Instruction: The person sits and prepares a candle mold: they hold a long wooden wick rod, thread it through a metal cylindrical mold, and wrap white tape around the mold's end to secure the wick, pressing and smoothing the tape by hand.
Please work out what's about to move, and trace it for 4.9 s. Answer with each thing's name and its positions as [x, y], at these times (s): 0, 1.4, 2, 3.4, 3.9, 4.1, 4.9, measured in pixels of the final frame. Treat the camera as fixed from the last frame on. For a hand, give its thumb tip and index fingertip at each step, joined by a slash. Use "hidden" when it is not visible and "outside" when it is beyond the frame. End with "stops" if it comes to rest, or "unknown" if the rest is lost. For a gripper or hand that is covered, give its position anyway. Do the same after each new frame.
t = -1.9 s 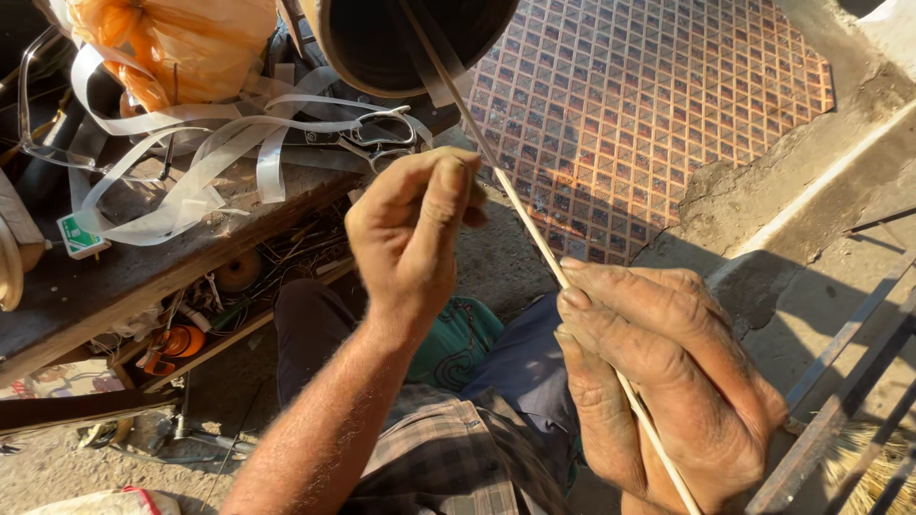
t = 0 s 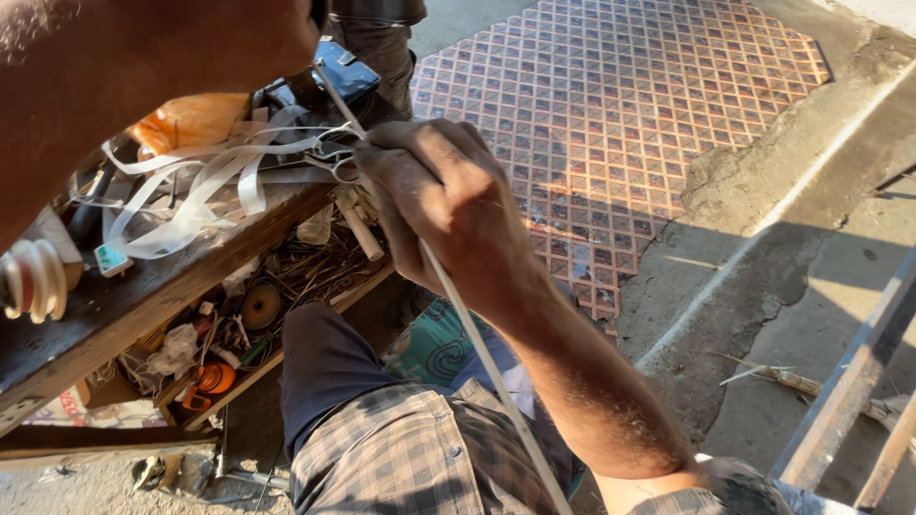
long thin wooden stick: [451, 293] [472, 322] [433, 111] [391, 270] [422, 289] [477, 294] [468, 250]
left hand: [309, 21]/[287, 23] [255, 152]/[250, 144] [565, 134]/[568, 119] outside unknown
right hand: [369, 180]/[361, 152] [371, 186]/[365, 168] [418, 216]/[413, 168] [361, 187]/[356, 146] [362, 155]/[352, 111] [382, 154]/[368, 129] [421, 207]/[416, 199]

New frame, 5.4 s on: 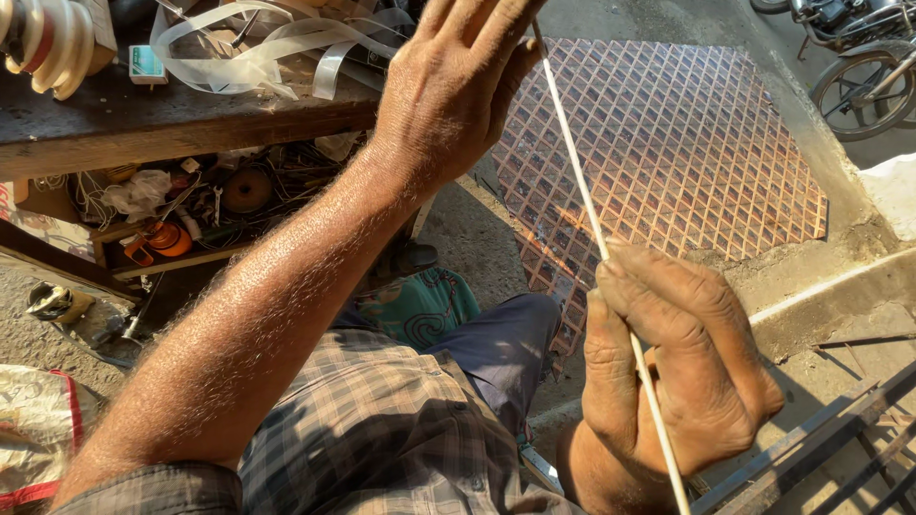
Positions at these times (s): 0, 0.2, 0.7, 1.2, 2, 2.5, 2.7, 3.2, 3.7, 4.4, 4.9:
long thin wooden stick: [603, 250] [677, 305] [683, 311] [649, 306] [633, 303] [631, 287] [651, 288] [634, 250] [527, 212] [507, 248] [559, 246]
translucent white plastic strip: hidden hidden hidden hidden hidden hidden hidden hidden [384, 0] outside outside
left hand: [526, 53]/outside [536, 44]/outside [535, 64]/outside [529, 63]/outside [531, 54]/outside [535, 55]/outside [529, 73]/outside [414, 109]/[410, 91] [261, 92]/[251, 80] [360, 9]/[368, 10] outside
right hand: [597, 272]/[613, 259] [643, 250]/[651, 247] [691, 378]/[714, 344] [649, 379]/[677, 363] [617, 335]/[604, 304] [627, 306]/[646, 292] [665, 377]/[688, 352] [809, 373]/[808, 353] [550, 226]/[548, 208] [473, 240]/[469, 233] [497, 232]/[502, 234]

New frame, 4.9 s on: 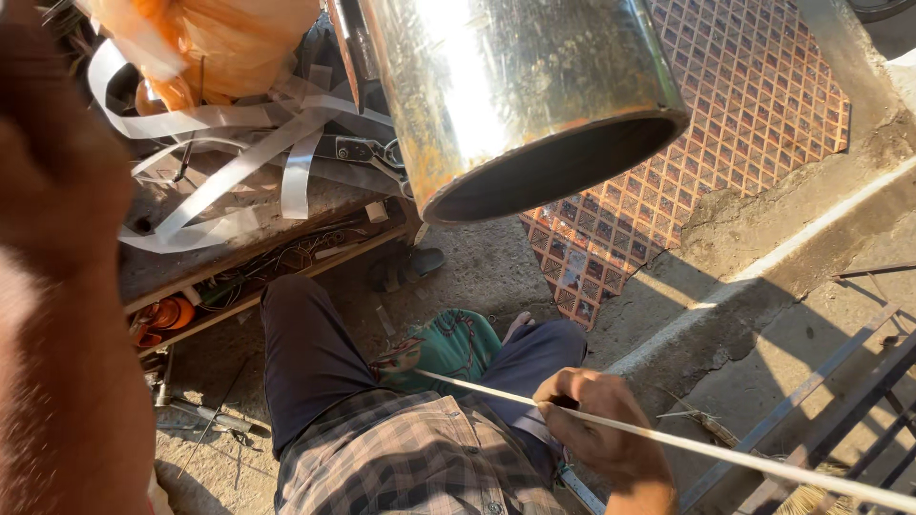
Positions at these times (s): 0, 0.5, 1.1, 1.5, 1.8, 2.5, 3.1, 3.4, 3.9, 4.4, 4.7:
long thin wooden stick: [615, 425] [635, 392] [638, 403] [566, 390] [564, 387] [569, 365] [518, 419] [508, 405] [498, 381] [499, 387] [506, 385]
translucent white plastic strip: [136, 36] [311, 217] [415, 324] [465, 307] [484, 306] [459, 320] [488, 378] [486, 377] [482, 355] stops
right hand: [545, 406]/[549, 401] [504, 375]/[509, 371] [602, 379]/[587, 362] [563, 391]/[559, 376] [568, 394]/[562, 382] [518, 398]/[492, 385] [505, 372]/[498, 343] [498, 372]/[494, 351] [490, 365]/[490, 350] [495, 368]/[493, 365] [485, 369]/[498, 364]

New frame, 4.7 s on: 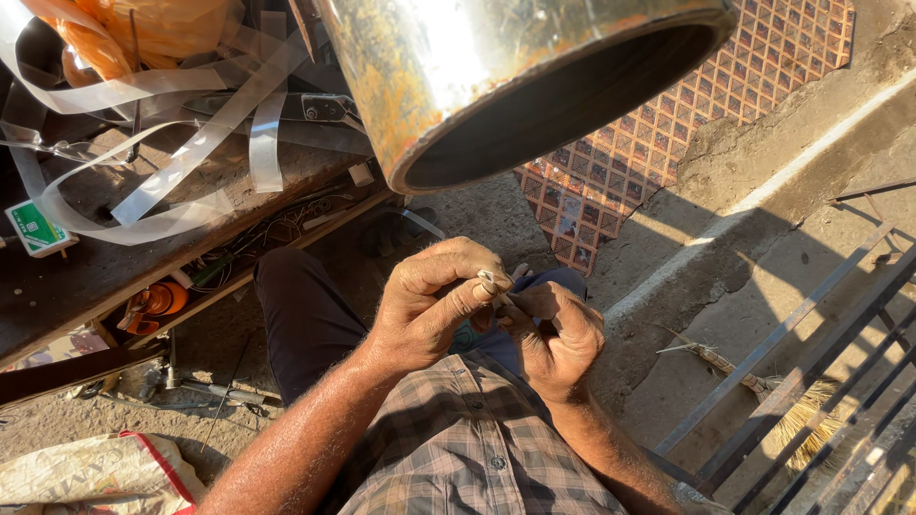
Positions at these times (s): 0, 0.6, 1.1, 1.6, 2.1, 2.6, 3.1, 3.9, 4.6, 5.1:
long thin wooden stick: [522, 322] [493, 311] [488, 322] [497, 335] [503, 361] [496, 367] [486, 353] [521, 354] [631, 383] [655, 341]
translucent white plastic strip: [504, 298] [479, 287] [481, 307] [485, 309] [491, 330] [489, 351] [477, 325] [504, 298] outside [724, 464]
left hand: [487, 286]/[501, 286] [450, 253]/[465, 255] [447, 256]/[470, 259] [454, 268]/[479, 267] [453, 266]/[489, 261] [469, 273]/[494, 280] [445, 264]/[473, 271] [442, 286]/[485, 239] [326, 246]/[264, 85] [447, 194]/[368, 108]
right hand: [500, 309]/[512, 305] [475, 305]/[491, 307] [496, 330]/[502, 325] [503, 354]/[516, 330] [513, 366]/[522, 340] [487, 377]/[524, 326] [468, 337]/[489, 307] [521, 346]/[533, 323] [614, 294]/[593, 248] [617, 245]/[603, 221]

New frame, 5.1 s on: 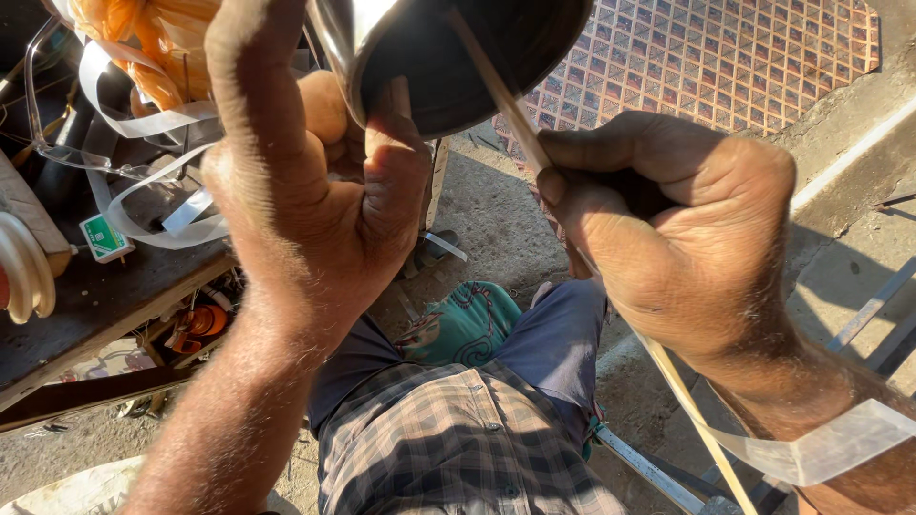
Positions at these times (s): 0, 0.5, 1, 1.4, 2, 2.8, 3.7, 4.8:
long thin wooden stick: [608, 279] [597, 268] [621, 277] [582, 301] [572, 324] [610, 287] [599, 251] [576, 246]
translucent white plastic strip: [687, 401] [662, 360] [678, 379] [515, 208] [523, 227] [658, 378] [654, 366] [628, 355]
left hand: [383, 135]/[280, 33] [478, 215]/[481, 178] [464, 322]/[479, 278] [377, 321]/[382, 280] [386, 411]/[429, 329] [440, 325]/[416, 268] [426, 277]/[433, 229] [407, 257]/[418, 205]
right hand: [561, 182]/[544, 158] [535, 155]/[525, 144] [575, 207]/[567, 208] [556, 286]/[554, 258] [560, 306]/[561, 279] [593, 189]/[578, 175] [572, 180]/[560, 158] [542, 170]/[535, 146]

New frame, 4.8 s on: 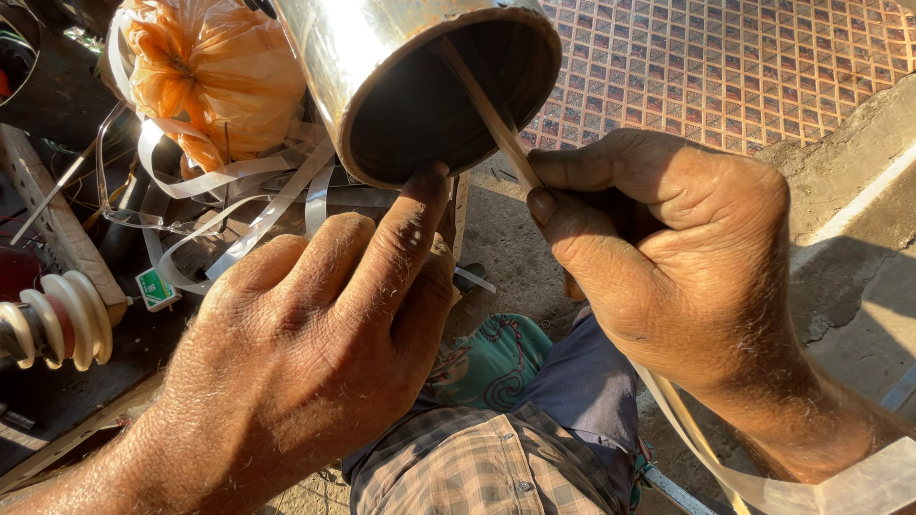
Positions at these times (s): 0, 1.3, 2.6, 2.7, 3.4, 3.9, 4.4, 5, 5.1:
long thin wooden stick: [594, 279] [580, 290] [569, 397] [566, 401] [508, 366] [459, 359] [540, 327] [580, 324] [624, 333]
translucent white plastic strip: [666, 401] [665, 432] [484, 275] [477, 302] [433, 317] [395, 329] [256, 268] [378, 255] [378, 255]
left hand: [417, 303]/[424, 247] [416, 277]/[426, 212] [384, 320]/[409, 263] [393, 308]/[425, 242] [352, 271]/[390, 256] [211, 241]/[255, 250] [88, 127]/[100, 121] [539, 314]/[564, 262] [550, 298]/[561, 244]
right hand: [549, 202]/[539, 179] [538, 204]/[519, 187] [521, 348]/[507, 315] [523, 371]/[508, 346] [471, 343]/[462, 325] [484, 376]/[473, 331] [598, 375]/[581, 338] [704, 465]/[691, 449] [785, 491]/[755, 466]

